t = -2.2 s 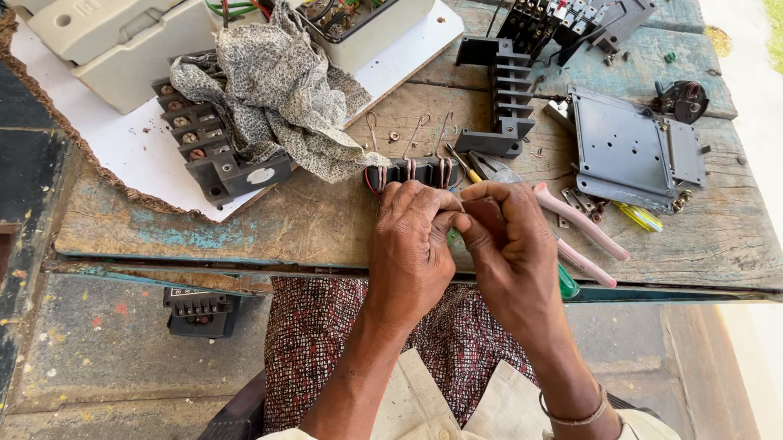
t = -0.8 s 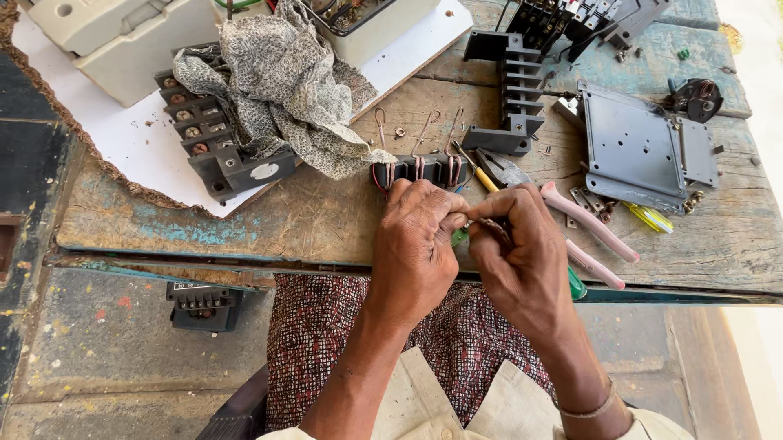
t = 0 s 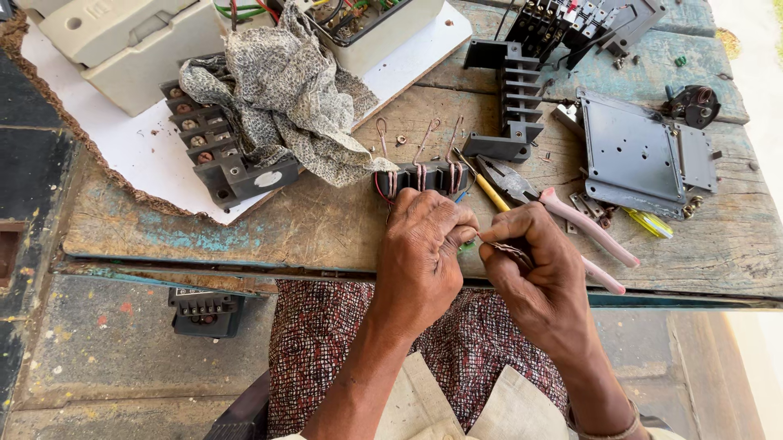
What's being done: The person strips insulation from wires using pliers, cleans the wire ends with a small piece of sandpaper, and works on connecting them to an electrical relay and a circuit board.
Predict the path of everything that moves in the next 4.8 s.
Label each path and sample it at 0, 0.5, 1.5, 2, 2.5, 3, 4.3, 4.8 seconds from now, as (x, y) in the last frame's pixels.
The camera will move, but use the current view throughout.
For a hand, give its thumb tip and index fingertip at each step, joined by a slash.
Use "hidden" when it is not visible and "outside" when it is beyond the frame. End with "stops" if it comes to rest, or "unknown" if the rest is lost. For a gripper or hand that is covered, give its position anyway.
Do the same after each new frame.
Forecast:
small reddish sandpaper piece: (513, 253) (530, 248) (567, 237) (551, 222) (538, 209) (570, 231) (504, 228) (504, 228)
black relay coil block with wires and small green circuit board: (421, 181) (435, 177) (452, 170) (451, 143) (435, 144) (444, 154) (454, 161) (453, 157)
left hand: (466, 225)/(470, 224) (440, 213)/(445, 181) (466, 143)/(437, 115) (440, 149)/(439, 135) (470, 191)/(481, 188) (467, 218)/(487, 179) (477, 219)/(490, 194) (474, 221)/(492, 196)
right hand: (489, 249)/(493, 243) (542, 231)/(540, 223) (538, 232)/(541, 222) (509, 224)/(516, 213) (516, 197)/(524, 188) (555, 232)/(581, 197) (592, 247)/(602, 198) (576, 240)/(559, 175)

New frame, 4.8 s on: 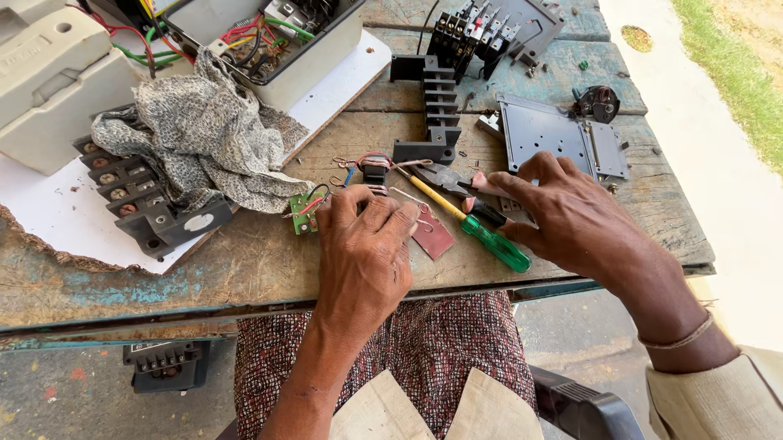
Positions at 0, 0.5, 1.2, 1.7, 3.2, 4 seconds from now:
pink-handled pliers: (470, 189) (471, 194) (530, 221) (466, 291) (429, 298) (423, 296)
right hand: (505, 236)/(481, 179) (506, 239)/(493, 179) (562, 277)/(514, 238) (492, 341)/(480, 310) (461, 364)/(430, 305) (438, 360)/(416, 308)

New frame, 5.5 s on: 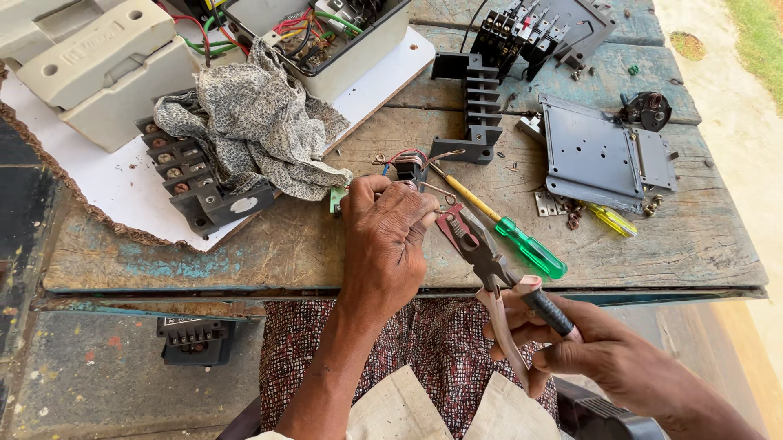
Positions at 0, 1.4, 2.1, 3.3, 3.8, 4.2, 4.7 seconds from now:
pink-handled pliers: (499, 279) (506, 291) (546, 284) (492, 288) (500, 290) (509, 295) (521, 292)
left hand: (435, 217)/(437, 199) (424, 218)/(444, 204) (425, 225)/(445, 208) (430, 218)/(438, 202) (425, 224)/(442, 211) (428, 223)/(443, 218) (428, 228)/(449, 216)
right hand: (542, 348)/(515, 305) (515, 341)/(525, 318) (596, 336)/(582, 315) (521, 384)/(477, 324) (532, 367)/(481, 329) (548, 368)/(499, 348) (561, 346)/(523, 322)

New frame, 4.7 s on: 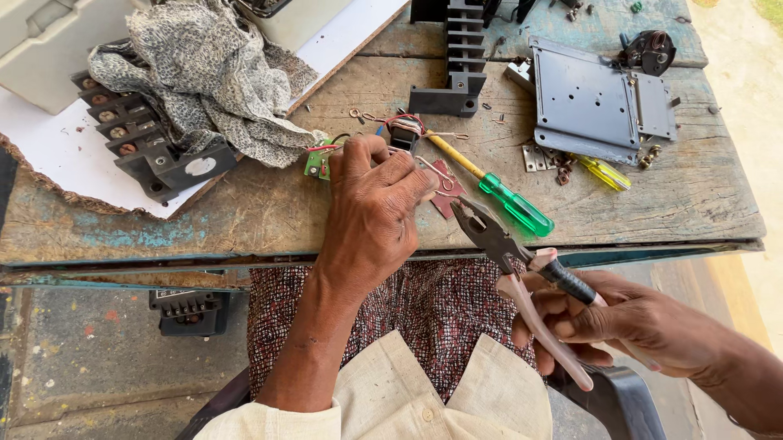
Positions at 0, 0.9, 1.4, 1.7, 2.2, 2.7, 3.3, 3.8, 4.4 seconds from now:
pink-handled pliers: (516, 260) (533, 209) (528, 200) (537, 199) (558, 193) (555, 201) (554, 211) (548, 211) (568, 198)
black relay coil block with wires and small green circuit board: (403, 136) (377, 141) (379, 138) (380, 139) (364, 148) (361, 153) hidden hidden hidden
left hand: (415, 193)/(438, 180) (409, 171)/(425, 153) (426, 168)/(423, 160) (412, 170)/(427, 154) (420, 182)/(456, 164) (415, 188)/(450, 176) (437, 189)/(451, 203) (436, 188)/(452, 201) (412, 180)/(447, 167)
right hand: (558, 315)/(519, 292) (567, 271)/(589, 185) (561, 246)/(590, 186) (582, 241)/(590, 188) (603, 231)/(600, 156) (596, 231)/(622, 158) (595, 231)/(600, 190) (580, 247)/(590, 188) (620, 238)/(626, 178)

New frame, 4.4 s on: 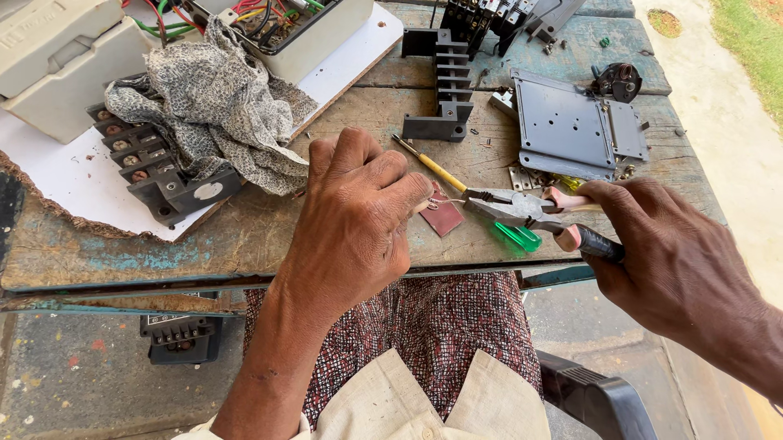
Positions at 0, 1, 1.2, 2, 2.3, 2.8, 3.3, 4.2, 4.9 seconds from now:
pink-handled pliers: (546, 214) (531, 219) (530, 217) (529, 202) (527, 200) (526, 199) (534, 196) (527, 204) (531, 208)
left hand: (399, 200)/(430, 187) (406, 213)/(435, 202) (422, 211)/(432, 204) (402, 196)/(412, 182) (409, 195)/(411, 184) (409, 190)/(411, 181) (414, 197)/(420, 183) (415, 208)/(423, 195) (403, 211)/(416, 197)
right hand: (595, 250)/(597, 193) (591, 251)/(592, 193) (568, 240)/(591, 201) (590, 237)/(573, 172) (589, 225)/(584, 164) (569, 213)/(589, 182) (584, 218)/(589, 159) (575, 218)/(591, 171) (573, 225)/(567, 169)

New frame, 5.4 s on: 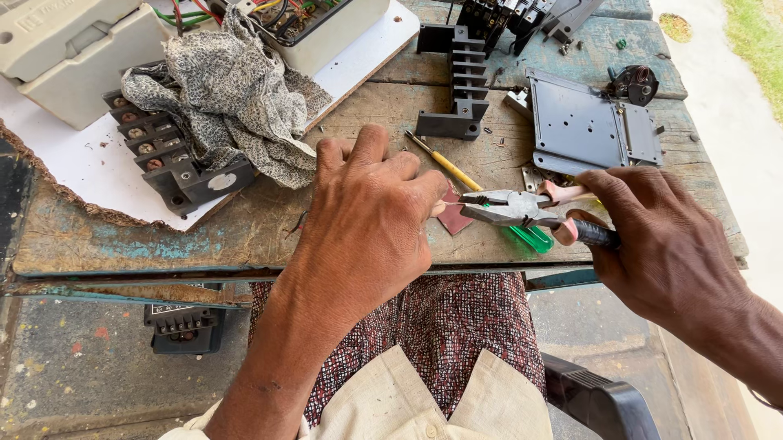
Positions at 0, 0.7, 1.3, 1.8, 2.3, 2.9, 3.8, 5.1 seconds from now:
pink-handled pliers: (541, 210) (542, 247) (549, 259) (550, 273) (560, 259) (548, 276) (569, 260) (521, 177)
black relay coil block with wires and small green circuit board: hidden (357, 159) (372, 155) (369, 157) (364, 156) (372, 164) hidden (381, 161)
left hand: (417, 208)/(436, 196) (429, 206)/(451, 205) (466, 212)/(453, 204) (458, 201)/(457, 207) (454, 200)/(446, 209) (447, 197)/(462, 208) (422, 198)/(438, 201) (377, 190)/(404, 172)
right hand: (597, 233)/(588, 180) (554, 285)/(564, 266) (578, 315)/(572, 310) (569, 331)/(567, 324) (593, 315)/(571, 304) (565, 332)/(552, 311) (585, 314)/(576, 302) (547, 223)/(534, 160)

